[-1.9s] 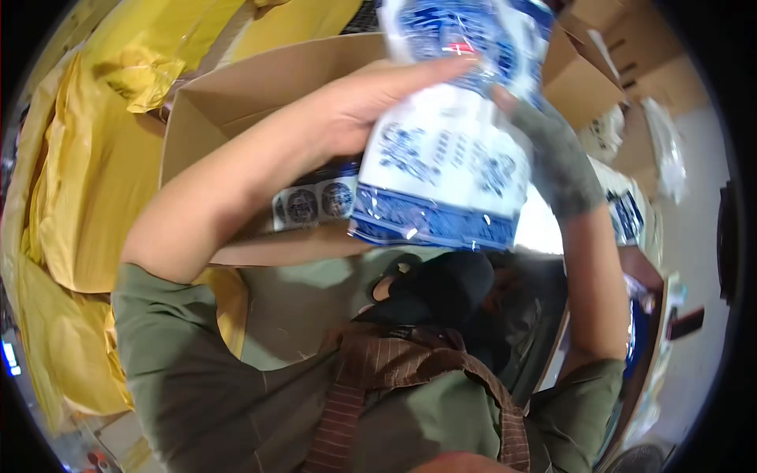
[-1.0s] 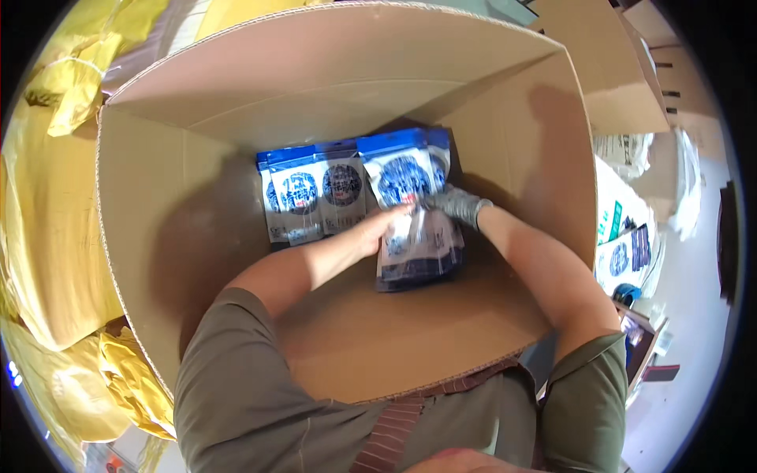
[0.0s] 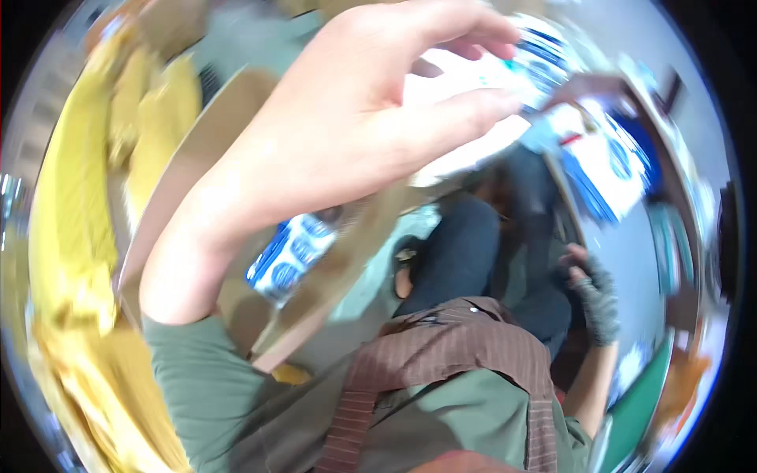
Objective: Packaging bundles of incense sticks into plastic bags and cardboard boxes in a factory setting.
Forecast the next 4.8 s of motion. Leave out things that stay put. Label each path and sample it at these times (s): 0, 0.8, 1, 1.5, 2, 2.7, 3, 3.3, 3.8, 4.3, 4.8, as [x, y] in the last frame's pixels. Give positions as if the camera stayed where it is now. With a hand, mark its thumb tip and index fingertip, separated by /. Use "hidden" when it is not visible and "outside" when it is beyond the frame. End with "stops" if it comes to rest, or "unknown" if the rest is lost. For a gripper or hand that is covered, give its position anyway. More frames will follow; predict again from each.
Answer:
bundle of wrapped sticks: hidden [627, 345] [628, 320] [609, 288] [642, 295] [602, 313] [602, 305] [604, 307] [613, 317] [611, 325] [574, 318]
blue-and-white printed plastic bag: [606, 163] [606, 163] [606, 163] [606, 163] [606, 163] [606, 163] [598, 150] [600, 148] [610, 247] [626, 257] [616, 252]
left hand: [507, 81]/[513, 42] [622, 348]/[637, 320] [618, 322]/[637, 298] [643, 289]/[628, 262] [627, 304]/[644, 281] [595, 303]/[590, 295] [568, 171]/[573, 169] [588, 168]/[591, 165] [594, 294]/[595, 292] [598, 296]/[608, 292] [611, 299]/[621, 298]
right hand: [571, 273]/[567, 250] [610, 351]/[620, 357] [606, 330]/[619, 331] [617, 273]/[610, 263] [646, 284]/[657, 275] [617, 287]/[611, 284] [619, 281]/[613, 278] [621, 282]/[615, 278] [626, 298]/[623, 292] [627, 302]/[622, 295] [585, 296]/[596, 292]

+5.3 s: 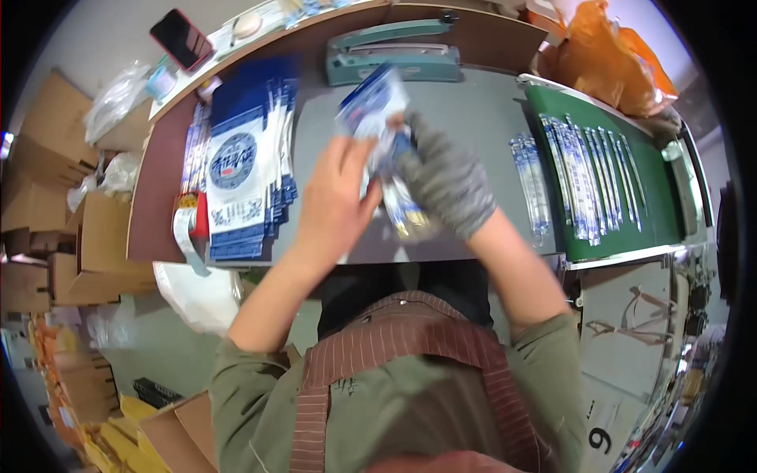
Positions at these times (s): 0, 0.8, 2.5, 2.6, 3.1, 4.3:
blue-and-white printed plastic bag: [378, 124] [381, 128] [360, 175] stops
bundle of wrapped sticks: [580, 180] [580, 180] [495, 140] [520, 163] [423, 276] [467, 289]
blue-and-white printed plastic bag: [235, 180] [235, 180] [235, 180] [235, 180] [235, 180] [345, 139]
left hand: [374, 176]/[375, 154] [366, 84]/[328, 34] [503, 183]/[490, 118] [500, 218]/[504, 185] [254, 247]/[250, 229] [408, 166]/[393, 158]
right hand: [402, 154]/[399, 127] [402, 54]/[380, 47] [481, 134]/[500, 82] [488, 157]/[512, 107] [424, 209]/[422, 219] [478, 229]/[470, 234]

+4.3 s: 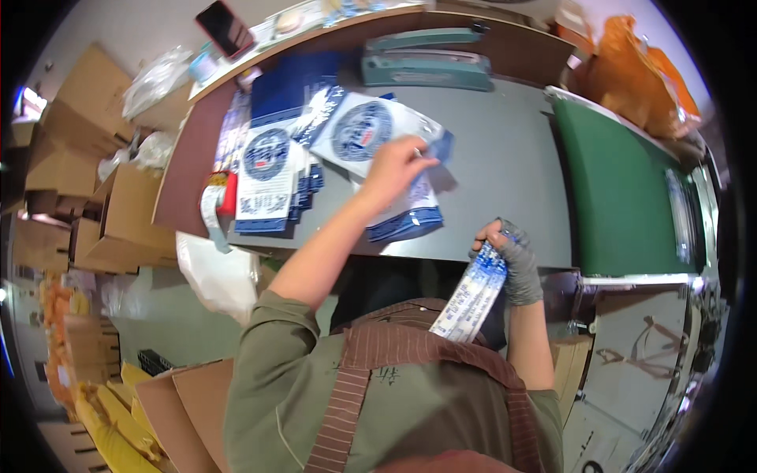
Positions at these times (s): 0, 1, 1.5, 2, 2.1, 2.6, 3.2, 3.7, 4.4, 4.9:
blue-and-white printed plastic bag: [400, 201] [400, 201] [400, 201] [400, 201] [400, 201] [400, 201] [376, 253] [174, 445] [274, 414] hidden
bundle of wrapped sticks: [475, 290] [468, 315] hidden hidden hidden hidden hidden hidden hidden hidden
blue-and-white printed plastic bag: [373, 134] [482, 211] [480, 197] [509, 176] [487, 118] [373, 155] [381, 245] [171, 435] [274, 419] hidden
left hand: [431, 167]/[418, 158] [467, 292]/[483, 283] [425, 268]/[435, 248] [478, 57]/[482, 58] [433, 6]/[441, 15] [369, 232]/[376, 203] [371, 234]/[389, 223] [165, 436]/[168, 420] [257, 431]/[266, 430] [194, 442]/[165, 411]
right hand: [493, 232]/[485, 237] [462, 318]/[472, 290] [486, 282]/[491, 251] [586, 87]/[572, 79] [564, 37]/[554, 37] [434, 222]/[425, 197] [408, 227]/[396, 233] [188, 409]/[160, 388] [219, 411]/[212, 411] [314, 346]/[300, 327]

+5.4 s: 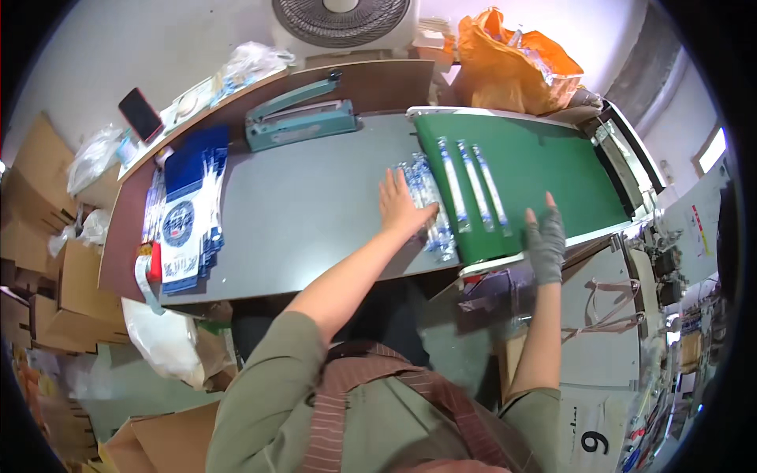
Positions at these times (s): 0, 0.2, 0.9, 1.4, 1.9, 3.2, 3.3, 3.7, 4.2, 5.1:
bundle of wrapped sticks: [431, 207] [420, 198] [299, 178] [231, 172] [252, 229] [211, 272] [213, 272] [270, 276] [318, 286] [267, 296]
blue-and-white printed plastic bag: [180, 236] [180, 236] [180, 236] [180, 236] [180, 236] [184, 233] [181, 224] [278, 230] [283, 231] [313, 218]
left hand: [428, 211]/[394, 173] [419, 211]/[389, 171] [340, 167]/[321, 163] [305, 224]/[302, 194] [308, 284]/[306, 246] [186, 266]/[187, 260] [189, 253]/[184, 250] [313, 255]/[303, 256] [321, 272]/[321, 250] [301, 282]/[303, 271]
right hand: [524, 215]/[542, 198] [447, 216]/[463, 189] [339, 178]/[337, 174] [259, 209]/[274, 158] [249, 237]/[272, 191] [265, 250]/[271, 256] [268, 251]/[272, 257] [317, 247]/[318, 252] [356, 250]/[352, 255] [299, 294]/[305, 282]

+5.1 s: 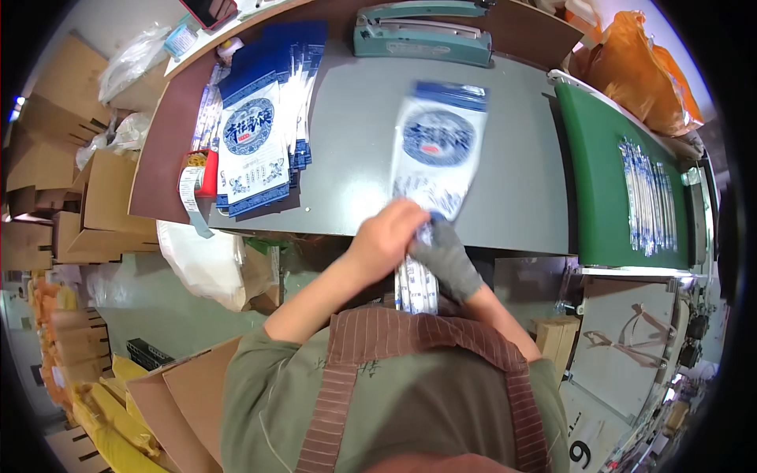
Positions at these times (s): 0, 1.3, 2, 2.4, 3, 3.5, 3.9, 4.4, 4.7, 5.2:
bundle of wrapped sticks: [416, 272] [432, 178] [466, 201] [485, 213] hidden hidden hidden hidden hidden hidden
blue-and-white printed plastic bag: [435, 154] [445, 106] [481, 118] [483, 179] [479, 149] [380, 135] [374, 144] stops
bundle of wrapped sticks: [647, 195] [647, 195] [647, 195] [647, 195] [647, 195] [647, 195] [552, 160] [489, 151] [511, 74] [462, 145]
single wrapped stick packet: hidden hidden hidden hidden hidden hidden [502, 201] [467, 170] [432, 143] hidden
left hand: [415, 232]/[424, 222] [416, 159]/[416, 146] [450, 182]/[452, 162] [452, 167]/[459, 145] [490, 132]/[437, 12] [389, 216]/[399, 194] [542, 160]/[512, 136] [511, 117]/[476, 119] [548, 130]/[506, 83] [476, 122]/[433, 110]
right hand: [407, 245]/[411, 228] [464, 172]/[467, 148] [489, 198]/[493, 172] [527, 196]/[522, 168] [512, 44]/[486, 34] [594, 186]/[612, 173] [552, 161]/[576, 164] [503, 124]/[492, 122] [512, 102]/[504, 98] [456, 120]/[449, 117]

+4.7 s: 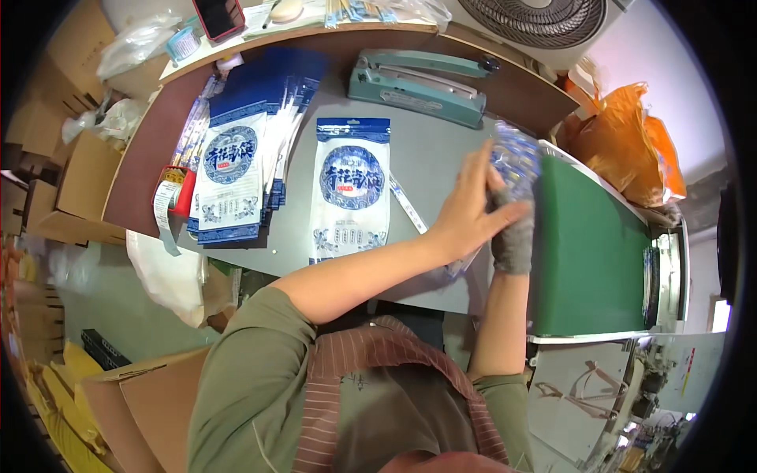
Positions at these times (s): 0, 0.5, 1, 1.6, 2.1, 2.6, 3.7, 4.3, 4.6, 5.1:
bundle of wrapped sticks: [499, 189] [435, 228] [485, 252] [355, 322] [350, 321] [408, 336] [455, 351] [419, 334] [406, 348] hidden
blue-and-white printed plastic bag: [229, 174] [229, 174] [229, 174] [228, 173] [229, 161] [416, 186] [422, 213] [420, 211] [430, 261] [481, 137]
left hand: [523, 213]/[492, 158] [455, 192]/[416, 169] [473, 284]/[483, 240] [234, 230]/[236, 219] [239, 190]/[230, 199] [435, 252]/[431, 245] [415, 271]/[421, 263] [418, 277]/[423, 266] [407, 331]/[420, 325] [472, 108]/[464, 97]
right hand: [494, 176]/[487, 170] [437, 183]/[430, 178] [476, 245]/[522, 191] [391, 250]/[391, 257] [388, 254]/[383, 262] [440, 277]/[429, 284] [478, 293]/[463, 293] [417, 286]/[425, 266] [418, 324]/[448, 312] [542, 130]/[538, 117]

